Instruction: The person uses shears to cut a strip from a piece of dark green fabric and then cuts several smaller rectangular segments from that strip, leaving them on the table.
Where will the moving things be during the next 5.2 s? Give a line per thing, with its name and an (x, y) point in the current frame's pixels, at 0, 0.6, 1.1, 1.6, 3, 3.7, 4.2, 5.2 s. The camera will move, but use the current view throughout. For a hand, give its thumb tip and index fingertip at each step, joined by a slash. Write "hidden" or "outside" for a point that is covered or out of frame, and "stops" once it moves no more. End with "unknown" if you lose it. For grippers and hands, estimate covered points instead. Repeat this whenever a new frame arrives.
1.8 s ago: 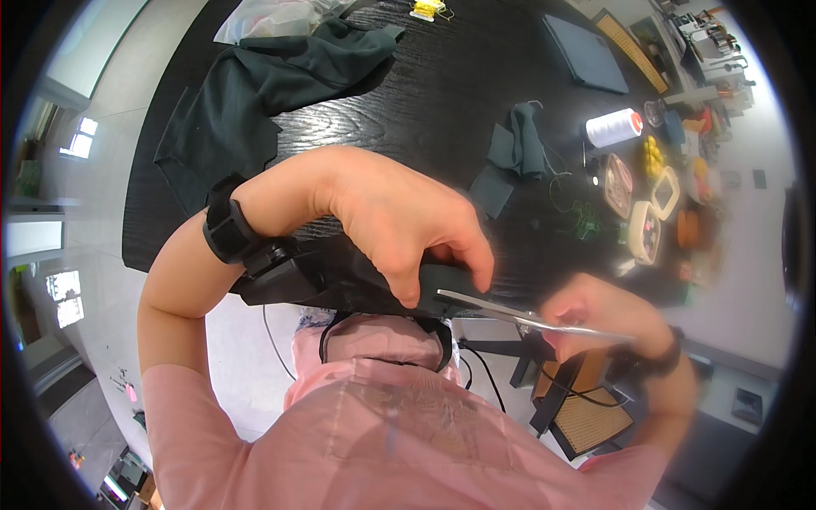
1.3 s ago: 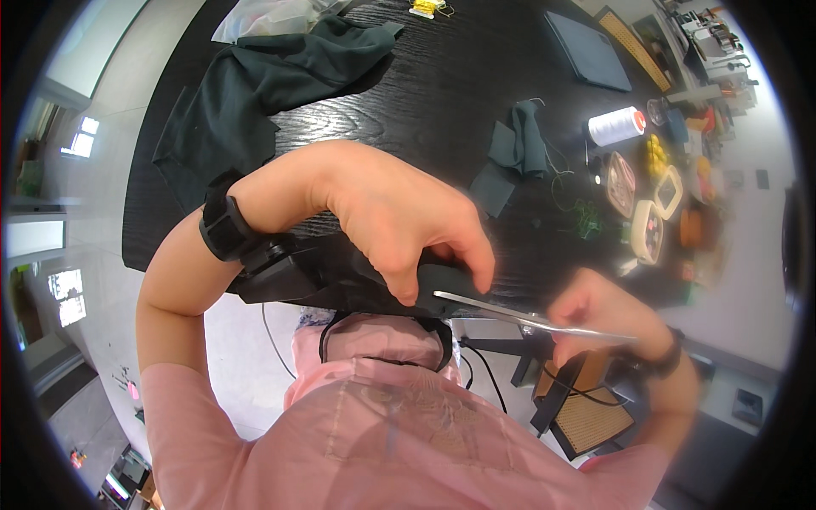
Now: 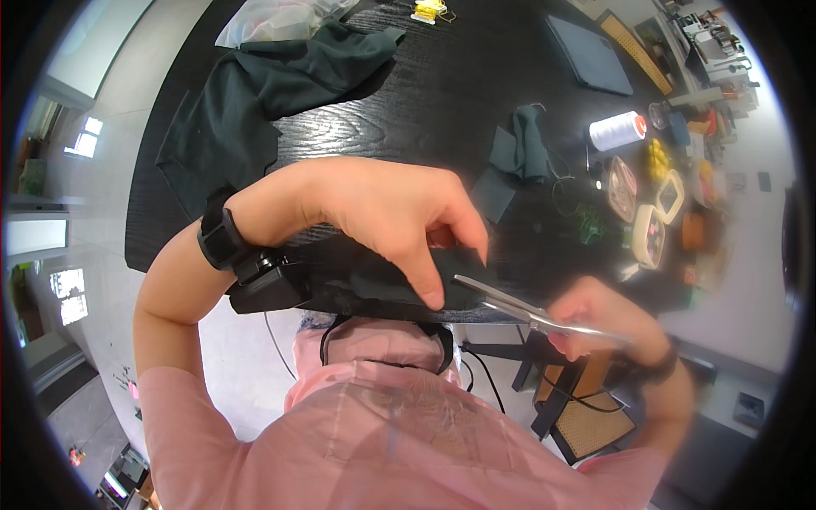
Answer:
silver metal shears: (533, 316) (535, 315) (538, 317) (530, 321) (528, 318) (526, 317) (549, 280) (523, 283)
dark green fabric strip: (414, 283) (426, 285) (426, 288) (450, 279) (447, 277) (440, 274) (429, 248) (464, 258)
left hand: (422, 302)/(459, 288) (467, 268)/(456, 279) (456, 276)/(459, 279) (433, 321)/(469, 301) (423, 297)/(479, 295) (418, 291)/(473, 275) (456, 217)/(463, 223) (471, 222)/(482, 208)
right hand: (553, 365)/(564, 353) (554, 363)/(560, 346) (555, 366)/(559, 348) (546, 367)/(560, 352) (538, 363)/(572, 342) (532, 356)/(565, 328) (520, 332)/(548, 308) (504, 304)/(536, 316)

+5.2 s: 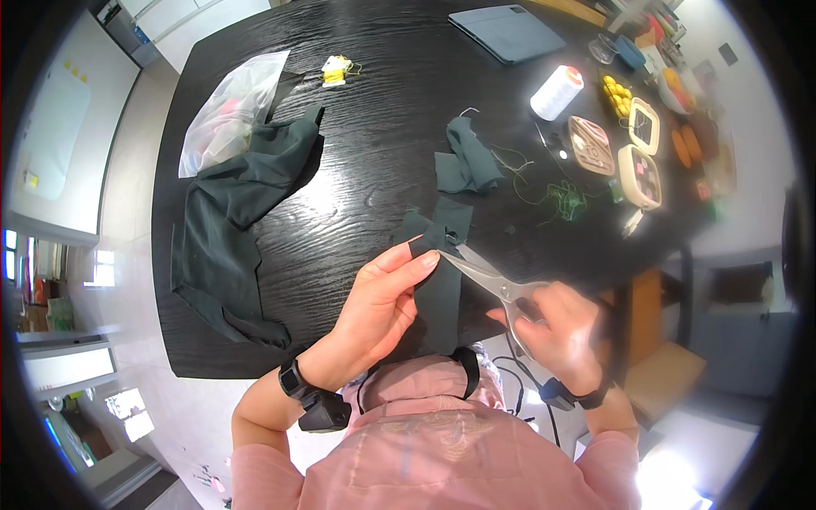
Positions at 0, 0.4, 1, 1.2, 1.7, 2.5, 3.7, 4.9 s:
silver metal shears: (506, 291) (506, 288) (507, 285) (524, 275) (540, 216) stops
dark green fabric strip: (439, 291) (445, 292) (442, 296) (443, 293) (435, 288) (443, 290) (463, 300) (463, 302)
left hand: (430, 258)/(441, 239) (436, 264)/(443, 235) (442, 267)/(446, 237) (440, 268)/(442, 236) (424, 283)/(433, 245) (423, 251)/(440, 248) (458, 333)/(480, 259) (455, 291)/(452, 276)
right hand: (501, 314)/(534, 315) (505, 309)/(536, 302) (499, 314)/(533, 302) (503, 307)/(540, 300) (554, 243)/(564, 231) (508, 267)/(513, 261) (507, 281)/(501, 270) (483, 284)/(481, 279)

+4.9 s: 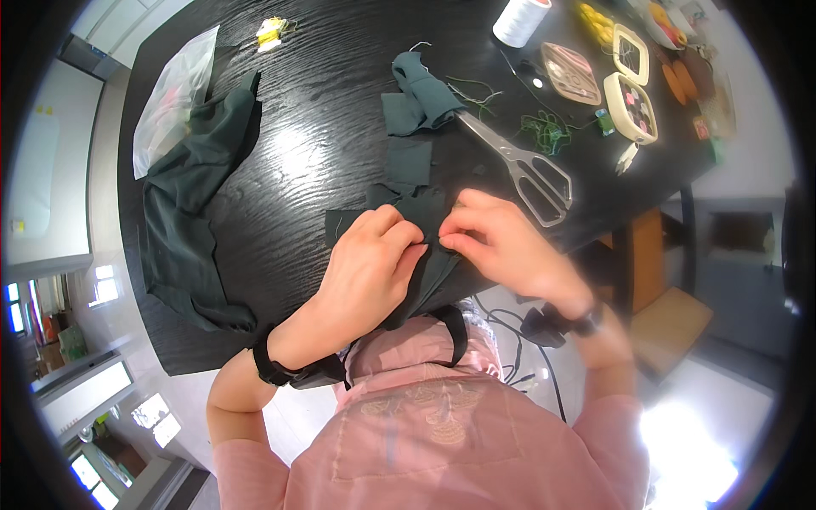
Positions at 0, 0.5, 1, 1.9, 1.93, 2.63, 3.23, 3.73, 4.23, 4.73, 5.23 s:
silver metal shears: (511, 154) (511, 154) (511, 154) (511, 154) (511, 154) (511, 154) (514, 156) (526, 164) (503, 233) (503, 239) (493, 258)
dark green fabric strip: (431, 260) (413, 256) (414, 260) (411, 244) (412, 245) (367, 243) (338, 210) (344, 195) (354, 192) (374, 197) (391, 198)
jagged dark green fabric scrap: (357, 214) (376, 203) (373, 209) (340, 173) stops
left hand: (421, 247)/(415, 231) (372, 230)/(363, 208) (389, 233)/(379, 188) (377, 229)/(381, 257) (376, 223)/(393, 267) (396, 243)/(418, 227) (372, 229)/(376, 201) (363, 201)/(373, 187) (378, 215)/(385, 199) (398, 245)/(396, 210) (407, 256)/(401, 197)
right hand: (453, 237)/(451, 231) (459, 220)/(473, 209) (459, 244)/(459, 237) (445, 233)/(443, 219) (446, 232)/(443, 217) (436, 247)/(440, 228) (535, 201)/(544, 172) (554, 208)/(560, 196) (511, 275)/(544, 244) (529, 266)/(554, 238) (531, 287)/(547, 267)

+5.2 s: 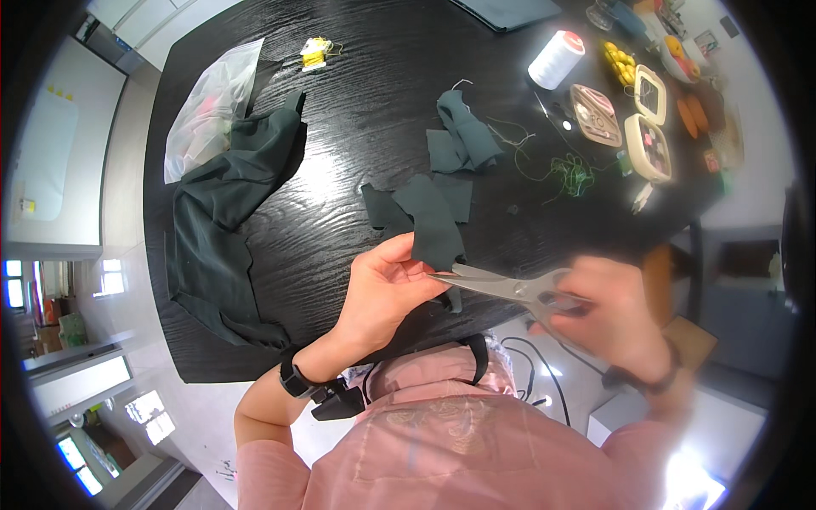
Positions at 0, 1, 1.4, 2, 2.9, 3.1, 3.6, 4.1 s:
silver metal shears: (523, 291) (523, 307) (524, 294) (521, 302) (511, 297) (505, 293) stops
dark green fabric strip: (435, 232) (437, 239) (439, 238) (438, 231) (431, 220) (430, 219) (429, 219) (424, 214)
left hand: (447, 287)/(444, 232) (444, 253)/(458, 260) (432, 248)/(453, 257) (424, 242)/(449, 246) (408, 233)/(440, 231) stops
right hand: (554, 318)/(570, 300) (551, 335)/(566, 320) (559, 318)/(575, 292) (550, 329)/(564, 321) (516, 329)/(549, 323) (515, 324)/(546, 316) (527, 320)/(550, 317) (519, 317)/(540, 316)

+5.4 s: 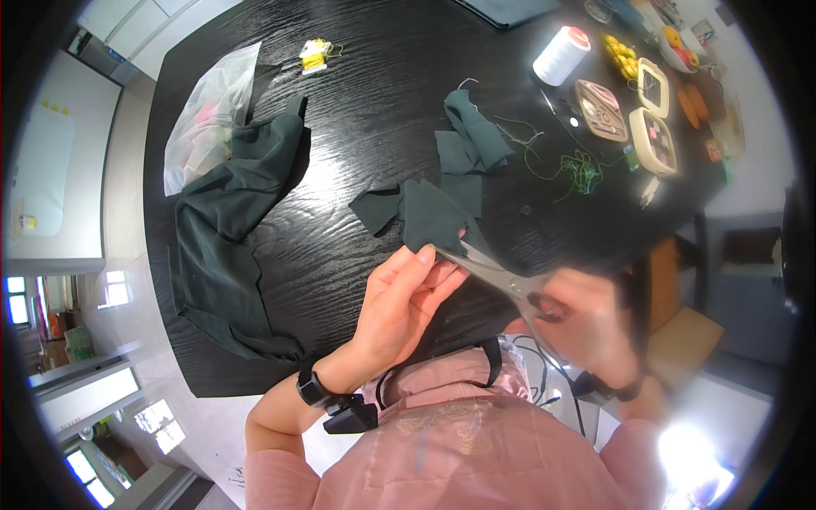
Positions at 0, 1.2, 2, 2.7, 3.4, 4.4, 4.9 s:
silver metal shears: (515, 286) (519, 301) (524, 291) (526, 297) (525, 300) (513, 288) (528, 296)
dark green fabric strip: (433, 219) (437, 230) (419, 224) (414, 229) (414, 228) (419, 221) (401, 236)
left hand: (424, 251)/(448, 229) (417, 238)/(450, 236) (428, 249)/(454, 238) (438, 264)/(456, 241) (435, 262)/(453, 244) (427, 248)/(449, 228) (420, 244)/(430, 227)
right hand: (526, 318)/(557, 311) (542, 324)/(562, 317) (526, 320)/(565, 316) (524, 333)/(566, 325) (521, 332)/(558, 328) (521, 319)/(548, 318) (539, 323)/(569, 318)

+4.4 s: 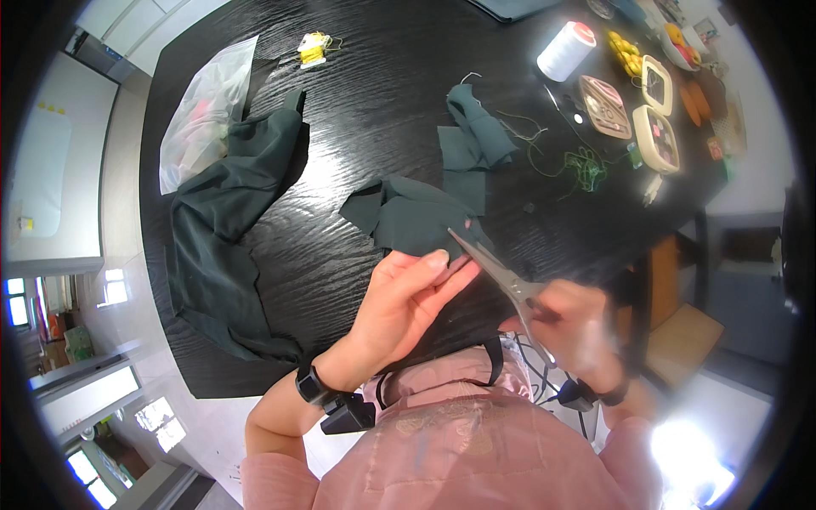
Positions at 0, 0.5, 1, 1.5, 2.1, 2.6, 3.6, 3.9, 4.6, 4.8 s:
silver metal shears: (516, 288) (531, 296) (527, 292) (518, 291) (513, 296) (521, 298) (509, 282) (508, 282) (495, 281) (482, 271)
dark green fabric strip: (421, 221) (403, 236) (407, 227) (408, 227) (413, 222) (400, 231) (394, 239) (389, 240) (386, 234) (378, 238)
left hand: (429, 248)/(452, 227) (422, 244)/(432, 227) (449, 267)/(445, 234) (453, 272)/(448, 239) (427, 248)/(438, 234) (426, 250)/(430, 224) (425, 248)/(416, 225) (423, 245)/(418, 224) (414, 239)/(410, 215) (410, 241)/(405, 218)
right hand: (523, 319)/(552, 319) (542, 324)/(572, 318) (532, 320)/(567, 315) (523, 321)/(556, 316) (515, 324)/(551, 325) (532, 327)/(558, 321) (515, 311)/(550, 305) (514, 309)/(547, 307) (484, 319)/(523, 314) (474, 310)/(519, 306)

